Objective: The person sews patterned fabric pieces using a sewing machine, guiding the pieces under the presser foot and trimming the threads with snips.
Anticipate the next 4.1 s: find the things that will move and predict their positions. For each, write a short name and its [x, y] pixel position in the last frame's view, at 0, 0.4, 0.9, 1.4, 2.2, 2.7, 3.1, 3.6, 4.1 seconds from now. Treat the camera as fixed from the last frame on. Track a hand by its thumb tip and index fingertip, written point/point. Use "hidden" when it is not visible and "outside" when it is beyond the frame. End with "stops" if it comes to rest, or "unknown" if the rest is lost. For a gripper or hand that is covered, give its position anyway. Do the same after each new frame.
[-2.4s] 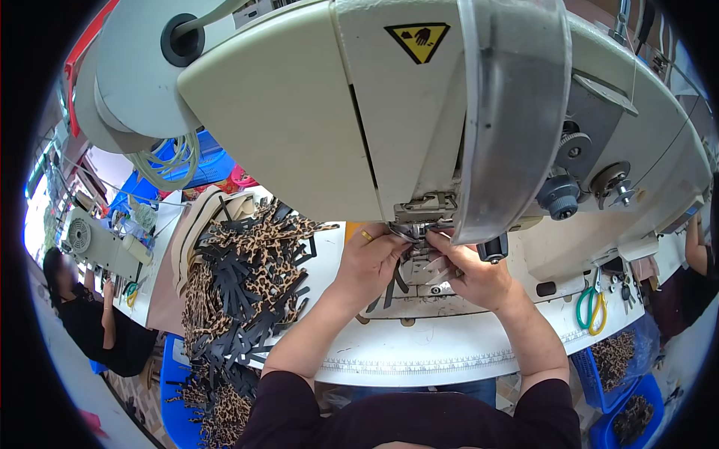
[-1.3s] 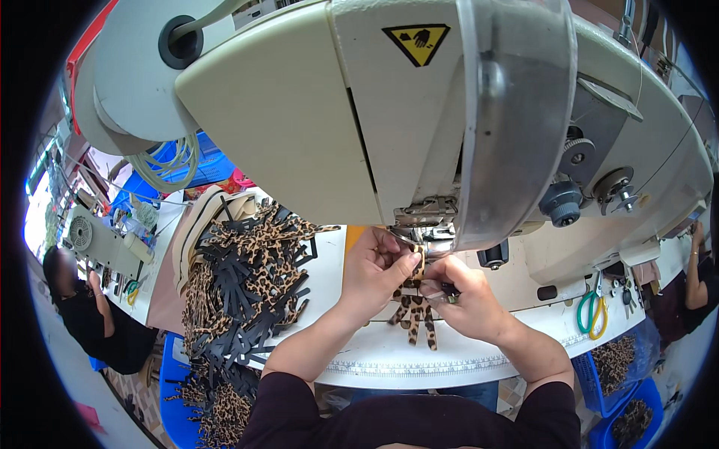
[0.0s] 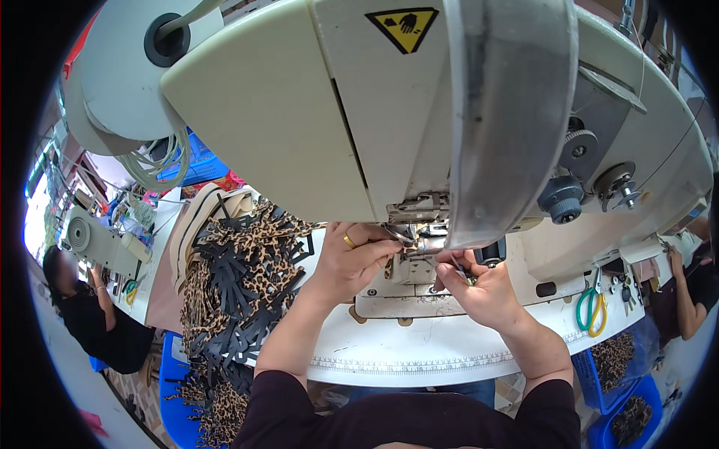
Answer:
leopard-print fabric piece with black backing: [392, 254] [381, 247] [377, 250] [385, 250] [407, 248] [400, 252] [398, 249] [374, 247] [390, 252]
small thread snips: [463, 272] [454, 277] [438, 286] [436, 283] [437, 288] [438, 291] [441, 282] [442, 284] [453, 291]
left hand: [386, 259]/[394, 251] [382, 225]/[390, 215] [381, 236]/[379, 219] [386, 234]/[382, 215] [387, 248]/[360, 246] [406, 279]/[412, 265] [400, 270]/[406, 261] [390, 246]/[395, 230] [394, 251]/[399, 234]
right hand: [439, 270]/[438, 263] [432, 276]/[432, 272] [415, 288]/[416, 280] [415, 283]/[412, 275] [457, 245]/[451, 256] [418, 287]/[418, 284] [433, 280]/[418, 253] [433, 285]/[416, 257] [442, 294]/[428, 270]

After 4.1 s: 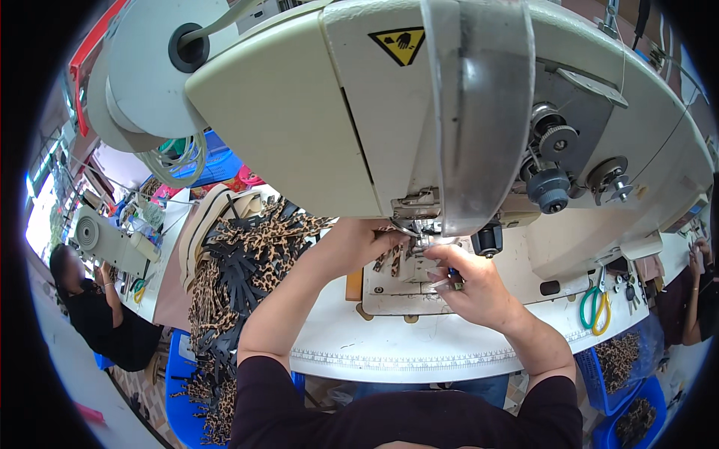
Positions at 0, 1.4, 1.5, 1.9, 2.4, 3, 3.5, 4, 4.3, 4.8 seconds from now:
leopard-print fabric piece with black backing: [395, 241] [428, 303] [423, 310] [421, 287] [430, 257] [418, 235] [420, 239] [410, 242] [387, 246] [389, 250]
small thread snips: [454, 277] [484, 279] [469, 282] [469, 266] hidden hidden [441, 273] [444, 279] [457, 274] [474, 281]
left hand: [399, 240]/[404, 225] [423, 283]/[418, 272] [422, 290]/[418, 281] [417, 263]/[415, 254] [421, 255]/[413, 250] [419, 266]/[419, 254] [413, 271]/[420, 257] [408, 257]/[413, 250] [404, 244]/[403, 232] [413, 238]/[419, 221]
right hand: [443, 280]/[430, 256] [456, 281]/[463, 247] [446, 281]/[443, 252] [446, 263]/[440, 250] [459, 245]/[460, 237] [457, 244]/[462, 246] [423, 272]/[423, 267] [429, 278]/[425, 252] [440, 274]/[436, 251] [452, 279]/[449, 260]

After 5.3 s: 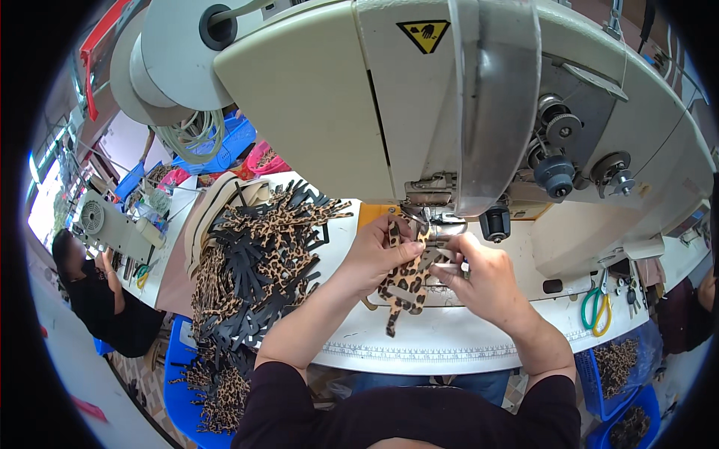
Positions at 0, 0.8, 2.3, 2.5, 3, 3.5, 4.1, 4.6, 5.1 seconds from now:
leopard-print fabric piece with black backing: [408, 276] [430, 232] [416, 226] [403, 237] [398, 230] [337, 279] [363, 327] [399, 323] [407, 321]
small thread snips: [463, 267] hidden [453, 259] [461, 258] hidden hidden [437, 300] [459, 300] [470, 306]
left hand: [422, 244]/[410, 233] [428, 221]/[415, 193] [417, 239]/[419, 229] [410, 235]/[411, 223] [412, 205]/[424, 198] [326, 280]/[335, 288] [345, 326]/[353, 335] [380, 322]/[387, 330] [390, 321]/[393, 323]
right hand: [437, 270]/[452, 253] [468, 226]/[464, 221] [438, 253]/[431, 233] [444, 253]/[439, 235] [472, 227]/[491, 238] [449, 266]/[460, 255] [419, 299]/[417, 292] [439, 306]/[434, 302] [449, 309]/[444, 305]

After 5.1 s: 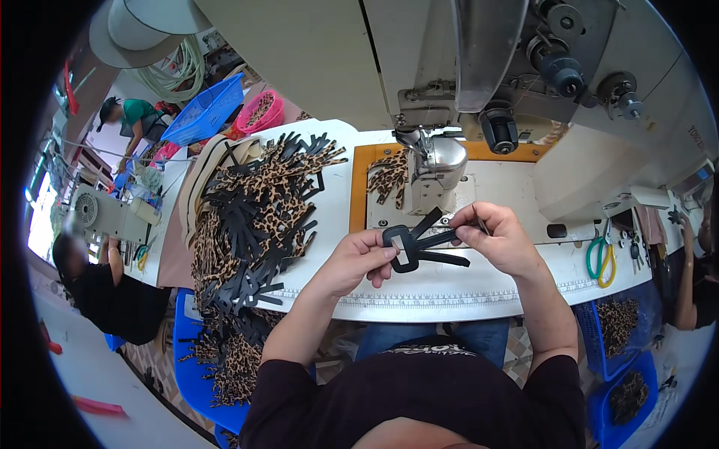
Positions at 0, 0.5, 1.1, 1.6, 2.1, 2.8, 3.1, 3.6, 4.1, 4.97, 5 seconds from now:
leopard-print fabric piece with black backing: [411, 247] [408, 253] [420, 243] [420, 240] [426, 205] [431, 134] [427, 142] [424, 131] [434, 147] [429, 140] [427, 140]
left hand: [391, 249]/[395, 252] [388, 255]/[390, 258] [391, 261]/[384, 246] [394, 253]/[386, 221] [404, 213]/[398, 189] [411, 132]/[410, 128] [404, 134]/[408, 128] [385, 135]/[384, 125] [409, 159]/[424, 138] [410, 162]/[417, 140] [407, 162]/[414, 139]
right hand: [458, 230]/[452, 225] [455, 236]/[449, 230] [458, 247]/[451, 232] [462, 246]/[455, 232] [454, 222]/[448, 195] [462, 143]/[447, 123] [459, 147]/[445, 130] [461, 141]/[454, 132] [459, 151]/[446, 134] [454, 155]/[444, 132] [454, 156]/[444, 132]

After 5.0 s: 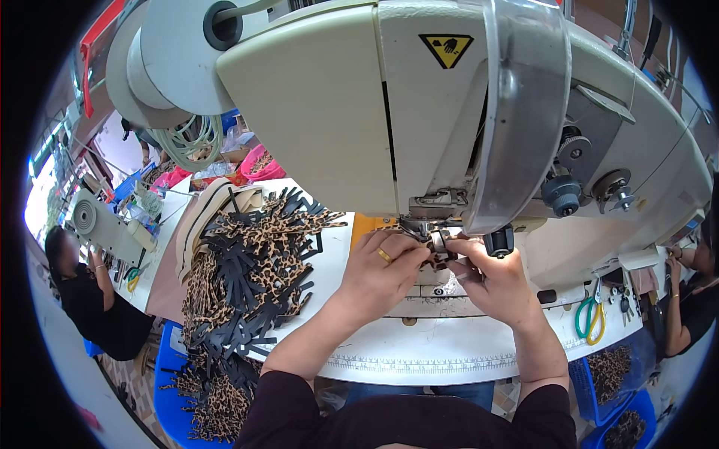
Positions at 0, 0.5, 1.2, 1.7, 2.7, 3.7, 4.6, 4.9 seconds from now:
leopard-print fabric piece with black backing: [436, 251] [431, 248] [433, 231] [433, 244] [442, 247] [441, 312] [254, 286] hidden
small thread snips: hidden hidden [472, 258] hidden hidden [456, 338] [366, 423] [371, 401]
left hand: [415, 269]/[425, 252] [408, 262]/[418, 247] [410, 248]/[418, 240] [424, 257]/[431, 245] [421, 257]/[431, 245] [418, 325]/[423, 323] [258, 322]/[257, 306] [274, 335]/[261, 304]
right hand: [458, 265]/[451, 245] [447, 265]/[438, 241] [466, 254]/[461, 243] [460, 259]/[450, 239] [456, 273]/[457, 245] [444, 345]/[453, 325] [364, 411]/[361, 405] [365, 410]/[367, 398]

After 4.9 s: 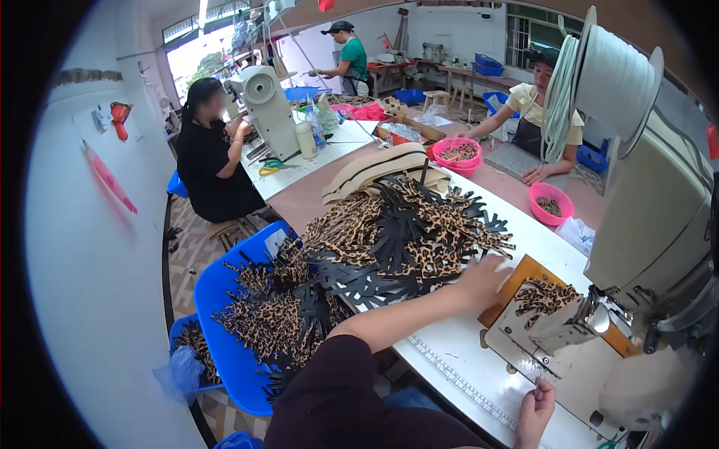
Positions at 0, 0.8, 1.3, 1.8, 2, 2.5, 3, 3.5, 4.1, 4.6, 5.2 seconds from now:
leopard-print fabric piece with black backing: hidden [488, 235] [536, 305] [585, 319] [609, 323] [609, 330] [627, 311] [634, 304] [631, 299] [634, 287] [638, 285]
small thread snips: [537, 388] [547, 379] [573, 375] [594, 337] [611, 348] [618, 351] [656, 321] [644, 323] [641, 319] [645, 313] [647, 313]
left hand: [499, 297]/[510, 267] [493, 239]/[489, 235] [553, 280]/[557, 259] [597, 295]/[598, 282] [604, 314]/[610, 313] [624, 316]/[625, 294] [637, 291]/[636, 280] [647, 293]/[646, 281] [637, 299]/[626, 277] [638, 289]/[631, 262] [624, 288]/[637, 284]
right hand: [527, 394]/[533, 385] [546, 379]/[550, 365] [565, 373]/[572, 369] [587, 335]/[594, 324] [602, 336]/[607, 328] [612, 347]/[614, 339] [650, 310]/[655, 301] [637, 318]/[638, 311] [636, 313]/[636, 308] [638, 307]/[641, 293] [638, 311]/[644, 293]

